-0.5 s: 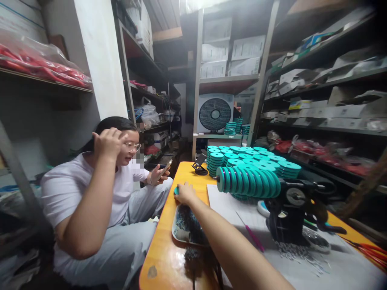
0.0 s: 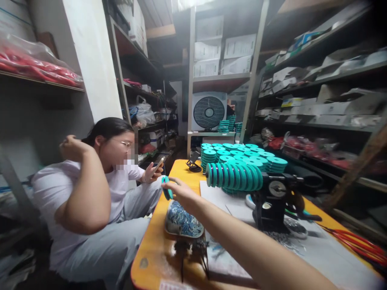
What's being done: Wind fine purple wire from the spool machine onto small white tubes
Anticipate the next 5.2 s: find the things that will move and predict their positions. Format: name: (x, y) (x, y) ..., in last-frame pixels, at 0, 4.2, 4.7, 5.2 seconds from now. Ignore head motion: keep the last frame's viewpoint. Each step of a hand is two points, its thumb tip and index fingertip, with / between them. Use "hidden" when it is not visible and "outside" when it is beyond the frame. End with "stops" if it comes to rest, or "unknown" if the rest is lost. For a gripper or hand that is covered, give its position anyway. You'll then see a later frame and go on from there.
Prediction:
left hand: (105, 123)/(114, 131) (224, 267)/(225, 273) unknown

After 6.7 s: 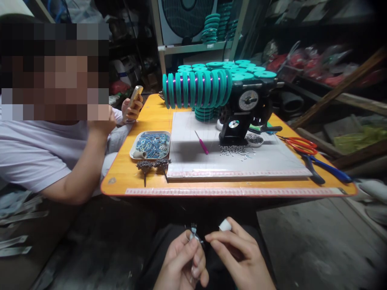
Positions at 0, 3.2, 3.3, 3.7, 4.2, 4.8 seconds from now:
left hand: (199, 237)/(195, 248) (190, 229)/(194, 242) (192, 229)/(195, 243) (201, 235)/(196, 244) (204, 235)/(196, 240) (197, 233)/(191, 239)

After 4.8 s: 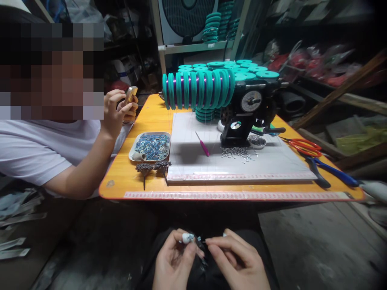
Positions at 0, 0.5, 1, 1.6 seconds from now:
left hand: (198, 240)/(192, 246) (206, 246)/(199, 250) (197, 240)/(193, 250) (201, 245)/(197, 251)

